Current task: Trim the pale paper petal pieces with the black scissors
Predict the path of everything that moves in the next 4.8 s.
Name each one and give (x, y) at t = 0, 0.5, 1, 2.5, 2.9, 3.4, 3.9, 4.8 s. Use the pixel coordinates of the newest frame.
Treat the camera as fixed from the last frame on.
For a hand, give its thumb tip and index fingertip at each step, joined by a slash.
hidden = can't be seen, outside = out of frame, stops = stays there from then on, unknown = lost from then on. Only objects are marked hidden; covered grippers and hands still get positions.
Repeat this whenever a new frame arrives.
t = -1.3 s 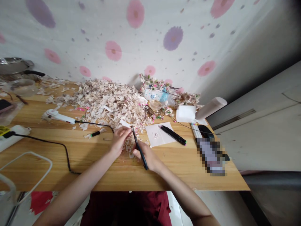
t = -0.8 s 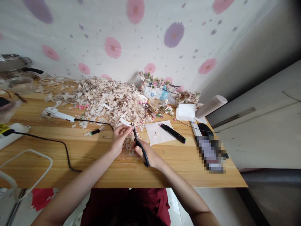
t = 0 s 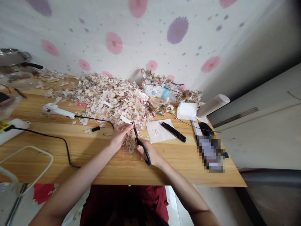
black scissors: (139, 141) (139, 142) (139, 144) (153, 131) (144, 139) (142, 142) stops
pale paper petal piece: (133, 125) (132, 126) (131, 128) (143, 134) (137, 128) stops
left hand: (135, 126)/(132, 128) (134, 128)/(131, 129) (131, 130)/(129, 129) (144, 136)/(141, 136) (137, 129)/(134, 130) (135, 128)/(133, 130) (137, 129)/(134, 131) (136, 131)/(134, 133)
right hand: (138, 147)/(137, 150) (138, 149)/(138, 151) (136, 152)/(141, 154) (144, 132)/(146, 135) (143, 146)/(141, 148) (141, 148)/(141, 151) (141, 147)/(142, 151) (137, 149)/(145, 152)

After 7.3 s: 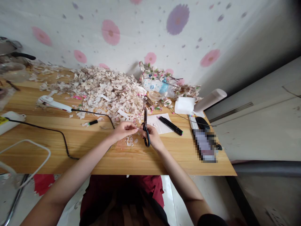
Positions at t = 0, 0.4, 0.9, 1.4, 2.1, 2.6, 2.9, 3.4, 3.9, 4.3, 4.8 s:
black scissors: (145, 127) (141, 131) (137, 134) (136, 134) (135, 134) (135, 134) (135, 134) (136, 135) (136, 135) (145, 128) (145, 128)
pale paper petal piece: (139, 129) (131, 119) (132, 121) (132, 122) (132, 122) (132, 122) (132, 122) (131, 123) (131, 123) (137, 131) (137, 131)
left hand: (140, 131)/(137, 130) (133, 121)/(131, 122) (133, 121)/(130, 124) (134, 122)/(130, 125) (135, 122)/(129, 125) (135, 122)/(129, 125) (134, 123)/(128, 126) (133, 123)/(127, 126) (132, 125)/(127, 127) (138, 134)/(134, 134) (138, 134)/(136, 132)
right hand: (138, 130)/(140, 131) (140, 135)/(138, 138) (136, 140)/(135, 143) (136, 140)/(135, 144) (137, 140)/(133, 146) (137, 140)/(133, 146) (137, 141)/(134, 146) (137, 142)/(136, 147) (138, 141)/(136, 146) (137, 131)/(139, 132) (137, 131)/(140, 132)

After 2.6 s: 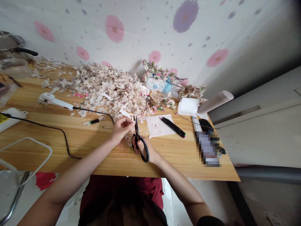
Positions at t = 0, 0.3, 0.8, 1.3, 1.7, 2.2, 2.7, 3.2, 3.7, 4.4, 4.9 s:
black scissors: (137, 135) (137, 135) (138, 136) (138, 136) (148, 129) (148, 129) (147, 129) (140, 134) (138, 136) stops
pale paper petal piece: (134, 122) (134, 123) (133, 123) (133, 124) (139, 133) (139, 132) (139, 130) (133, 121) (133, 122) stops
left hand: (137, 123)/(131, 126) (136, 123)/(130, 127) (135, 124)/(129, 127) (134, 125)/(129, 127) (140, 135)/(135, 134) (140, 135)/(137, 133) (140, 132)/(138, 131) (134, 123)/(129, 126) stops
right hand: (139, 142)/(135, 147) (139, 143)/(135, 148) (140, 145)/(137, 149) (140, 143)/(138, 148) (139, 132)/(141, 133) (139, 132)/(142, 133) (139, 132)/(141, 133) (141, 140)/(138, 145) (140, 143)/(138, 148) stops

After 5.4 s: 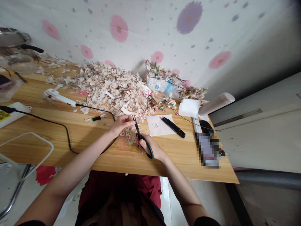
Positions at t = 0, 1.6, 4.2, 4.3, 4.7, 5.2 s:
black scissors: (140, 135) (150, 126) hidden (203, 212) (180, 115) (168, 120)
pale paper petal piece: (134, 122) (141, 128) hidden hidden hidden hidden
left hand: (135, 123)/(130, 125) (141, 129)/(137, 131) (138, 123)/(138, 128) (141, 127)/(141, 130) (151, 136)/(152, 135) (141, 132)/(140, 133)
right hand: (141, 141)/(140, 146) (141, 128)/(141, 130) unknown

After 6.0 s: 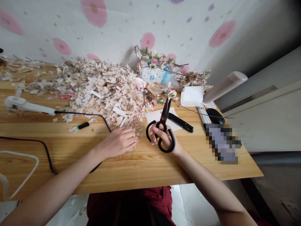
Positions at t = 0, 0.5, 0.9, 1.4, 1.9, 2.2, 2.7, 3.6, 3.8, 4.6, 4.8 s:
black scissors: (163, 124) (156, 130) (153, 128) (153, 129) (153, 128) (153, 128) (154, 128) (138, 146) stops
pale paper petal piece: hidden (140, 136) (140, 139) (141, 140) (141, 141) (141, 141) (141, 138) (134, 129) (132, 129) (133, 130) (134, 131)
left hand: (136, 141)/(135, 144) (139, 136)/(139, 138) (141, 137)/(138, 140) (142, 139)/(139, 142) (143, 143)/(140, 143) (141, 142)/(138, 143) (142, 142)/(140, 141) (134, 132)/(131, 130) (134, 132)/(130, 132) (135, 134)/(130, 135) (135, 134)/(130, 136)
right hand: (152, 128)/(150, 135) (141, 140)/(144, 136) (140, 142)/(144, 138) (140, 143)/(143, 139) (141, 143)/(143, 139) (141, 144)/(144, 140) (142, 139)/(146, 136) (139, 167)/(135, 159) (139, 168)/(135, 160) (141, 168)/(137, 162) (142, 168)/(137, 162)

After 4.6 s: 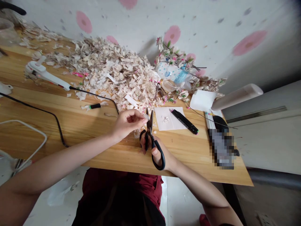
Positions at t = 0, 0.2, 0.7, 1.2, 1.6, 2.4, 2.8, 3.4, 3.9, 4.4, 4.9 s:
pale paper petal piece: (147, 117) (147, 118) (147, 117) (147, 118) (146, 118) (143, 118) (142, 116) stops
left hand: (149, 121)/(143, 122) (149, 121)/(142, 122) (148, 120)/(143, 122) (148, 121)/(143, 122) (147, 123)/(142, 123) (144, 121)/(141, 122) (142, 118)/(140, 120) (144, 119)/(141, 120) (143, 116)/(141, 118) (141, 115)/(139, 116) (144, 117)/(141, 118)
right hand: (153, 151)/(144, 148) (154, 151)/(144, 148) (158, 151)/(147, 149) (159, 154)/(148, 150) (160, 156)/(151, 152) (159, 156)/(156, 152) (158, 155)/(156, 152) (159, 153)/(156, 151) (157, 153)/(156, 151) (156, 153)/(156, 151) (155, 150)/(156, 150)

